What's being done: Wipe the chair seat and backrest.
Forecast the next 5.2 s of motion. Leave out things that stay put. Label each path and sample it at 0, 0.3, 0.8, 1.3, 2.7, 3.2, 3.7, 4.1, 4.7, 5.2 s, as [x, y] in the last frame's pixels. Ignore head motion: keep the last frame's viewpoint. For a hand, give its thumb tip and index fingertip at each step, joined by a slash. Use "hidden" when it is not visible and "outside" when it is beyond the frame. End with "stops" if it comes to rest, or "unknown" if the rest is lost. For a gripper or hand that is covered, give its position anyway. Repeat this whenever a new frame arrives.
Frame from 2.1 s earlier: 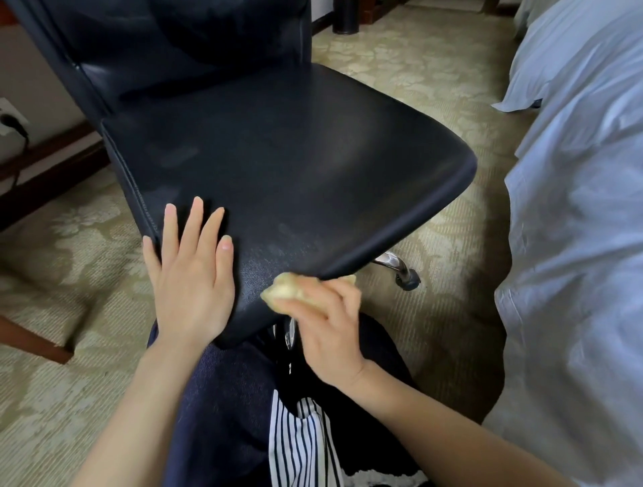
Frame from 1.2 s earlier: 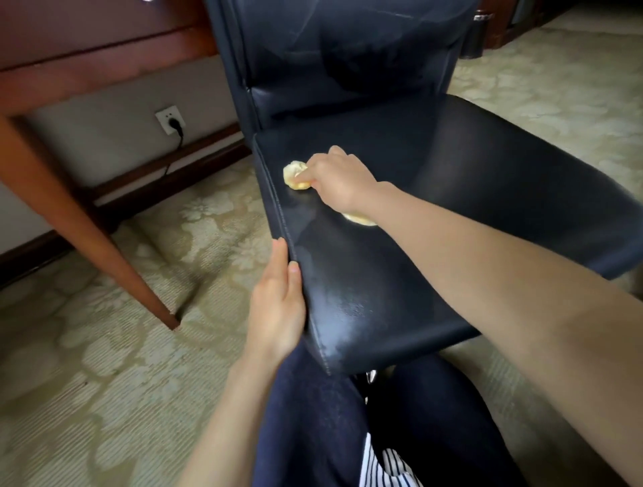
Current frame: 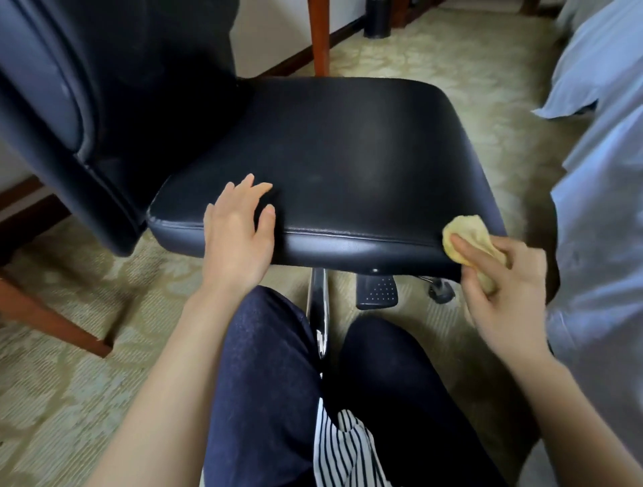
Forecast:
yellow cleaning cloth: [470, 244] [483, 230] [308, 219] [288, 233] hidden hidden hidden outside outside outside
black leather office chair: [251, 151] [266, 157] [262, 154] [282, 151] [282, 151] [282, 151] [282, 151] [298, 110] [288, 109] [264, 149]
left hand: [262, 205]/[264, 181] [276, 219]/[276, 195] [273, 222]/[280, 187] [153, 77]/outside unknown
right hand: [471, 265]/[461, 236] [454, 248]/[466, 220] [310, 243]/[292, 211] [227, 243]/[212, 236] unknown

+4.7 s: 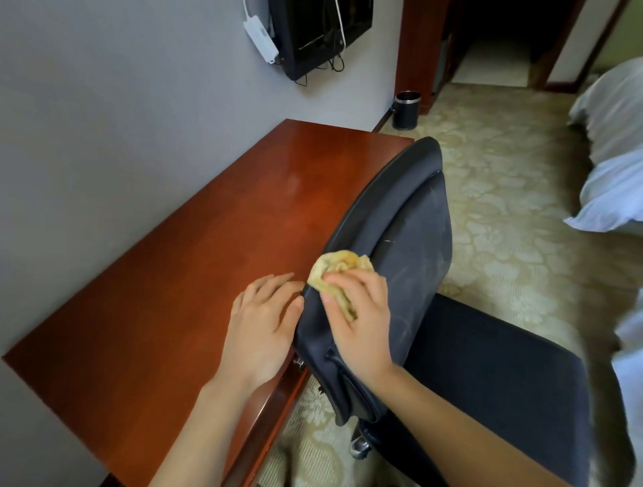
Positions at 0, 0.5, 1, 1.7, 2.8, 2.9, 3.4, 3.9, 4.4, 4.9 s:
yellow cleaning cloth: [337, 271] [407, 191] [427, 172] [406, 180] [372, 245] [381, 249] [446, 182] [412, 222] [364, 283] [431, 183]
black leather office chair: [407, 316] [387, 341] [377, 337] [382, 344] [407, 328] [411, 321] [395, 337] [383, 358] [407, 317] [393, 335]
left hand: [295, 289]/[308, 281] [367, 200]/[367, 179] [364, 189]/[369, 175] [360, 194]/[368, 179] [364, 197]/[372, 173] [370, 209]/[377, 178] [376, 213]/[380, 177] [371, 210]/[379, 176] [378, 210]/[381, 178] [377, 204]/[382, 175]
right hand: [326, 292]/[325, 276] [405, 201]/[402, 189] [423, 181]/[426, 172] [401, 188]/[402, 183] [366, 260]/[362, 244] [376, 262]/[370, 252] [451, 184]/[455, 175] [406, 232]/[407, 219] [369, 291]/[360, 281] [431, 191]/[430, 178]

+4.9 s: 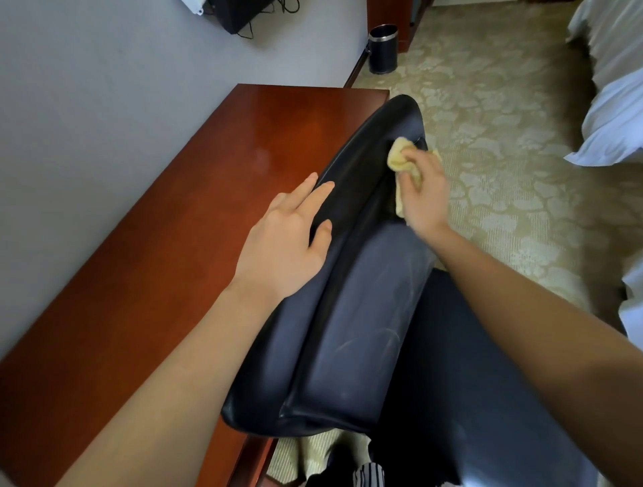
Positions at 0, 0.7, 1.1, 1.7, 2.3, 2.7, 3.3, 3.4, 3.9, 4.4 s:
yellow cleaning cloth: [403, 163] [353, 322] [383, 375] [326, 383] [360, 281] [354, 327] [395, 284] [390, 234] [387, 320] [404, 239]
black leather office chair: [387, 316] [395, 323] [376, 368] [358, 399] [377, 379] [405, 337] [437, 323] [442, 313] [427, 298] [401, 328]
left hand: [325, 216]/[328, 173] [294, 200]/[306, 187] [291, 318]/[294, 265] [272, 319]/[287, 276] [280, 316]/[283, 279] [335, 277]/[335, 239] [337, 267]/[335, 230] [340, 264]/[339, 228] stops
right hand: [403, 173]/[401, 155] [344, 344]/[343, 321] [383, 369]/[381, 351] [324, 398]/[320, 382] [353, 292]/[356, 267] [349, 346]/[348, 326] [392, 284]/[395, 266] [385, 247]/[390, 223] [379, 337]/[391, 307] [402, 245]/[410, 230]

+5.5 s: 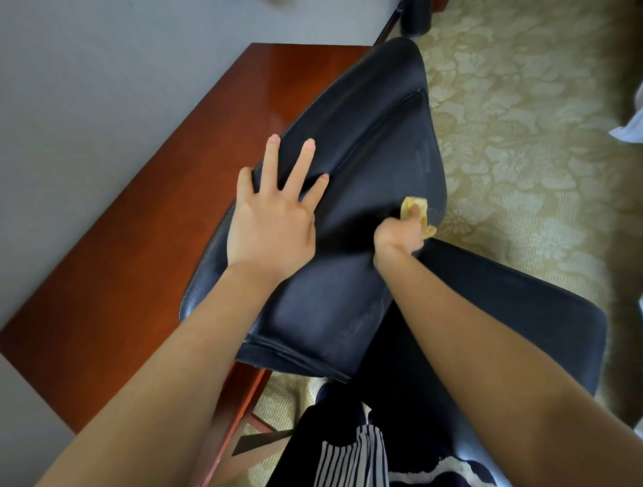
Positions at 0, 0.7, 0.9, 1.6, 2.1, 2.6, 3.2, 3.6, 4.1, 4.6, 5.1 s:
yellow cleaning cloth: [415, 213] [394, 242] [395, 225] [374, 212] [432, 204] [419, 94] [447, 184] [427, 71] [443, 143] [447, 210] [409, 237]
black leather office chair: [367, 271] [364, 263] [367, 263] [405, 259] [368, 274] [369, 257] [381, 250] [381, 250] stops
left hand: [311, 213]/[320, 169] [310, 213]/[319, 168] [312, 214]/[320, 168] [321, 195]/[321, 154] [388, 123]/[404, 87] [382, 109]/[410, 81] [383, 111]/[407, 90] [386, 110]/[414, 73] [382, 109]/[411, 70] [391, 103]/[419, 67] [423, 93]/[443, 60]
right hand: [395, 220]/[412, 200] [380, 268]/[379, 234] [388, 242]/[393, 215] [371, 245]/[370, 208] [426, 216]/[434, 197] [417, 129]/[420, 95] [440, 194]/[448, 176] [429, 80]/[427, 59] [444, 157]/[437, 140] [435, 221]/[444, 208] [388, 255]/[405, 227]

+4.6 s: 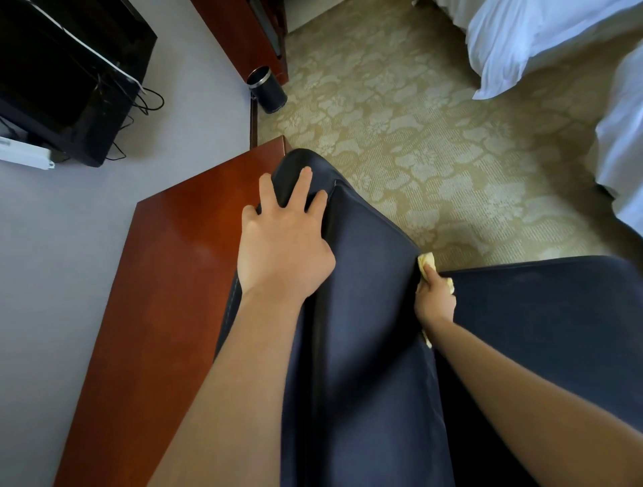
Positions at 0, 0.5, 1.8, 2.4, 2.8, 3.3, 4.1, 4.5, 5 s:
yellow cleaning cloth: [428, 267] [423, 335] [409, 473] outside outside outside [419, 133] [340, 230] [360, 367]
black leather office chair: [402, 346] [400, 347] [433, 365] stops
left hand: [317, 229]/[322, 179] [343, 201]/[341, 159] outside outside outside outside [539, 179]/[501, 206] [636, 219]/[612, 261] [598, 317]/[589, 384]
right hand: [426, 286]/[423, 264] [414, 366]/[412, 331] outside/[388, 459] outside outside outside [431, 121]/[425, 142] [343, 201]/[347, 240] [344, 333]/[375, 399]

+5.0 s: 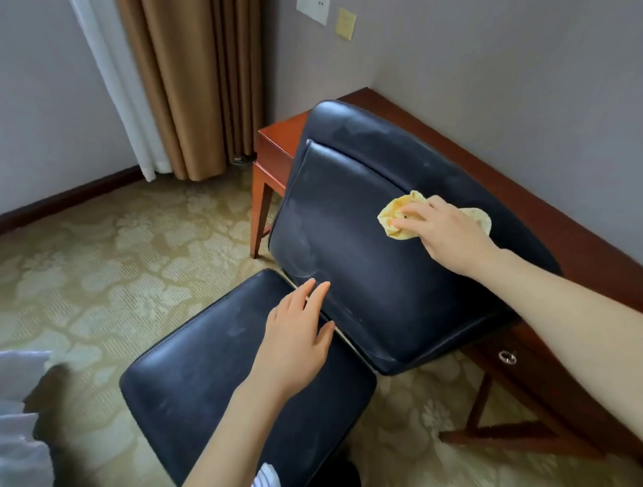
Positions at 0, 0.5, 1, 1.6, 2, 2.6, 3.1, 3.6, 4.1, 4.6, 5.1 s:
yellow cleaning cloth: [405, 215] [303, 179] [294, 235] [319, 229] [308, 259] [390, 351] [319, 251] [382, 334] [350, 311] [362, 335] [374, 337]
black leather office chair: [337, 291] [337, 291] [337, 291] [337, 291] [337, 314] [348, 327] [346, 331] [347, 322] [335, 313] [345, 320] [345, 316]
left hand: [330, 308]/[324, 267] [329, 271]/[300, 254] [302, 283]/[285, 265] [366, 317]/[318, 287] [406, 379]/[350, 329] [416, 386]/[365, 349] [408, 392]/[369, 355] [404, 392]/[367, 359] [399, 400]/[352, 370] [383, 402]/[335, 378] [363, 352]/[325, 336]
right hand: [424, 221]/[389, 210] [315, 174]/[300, 181] [306, 244]/[297, 245] [331, 217]/[316, 234] [321, 260]/[314, 265] [396, 334]/[386, 355] [337, 255]/[326, 252] [391, 371]/[383, 374] [352, 342]/[347, 340] [361, 374]/[357, 367] [381, 328]/[374, 351]

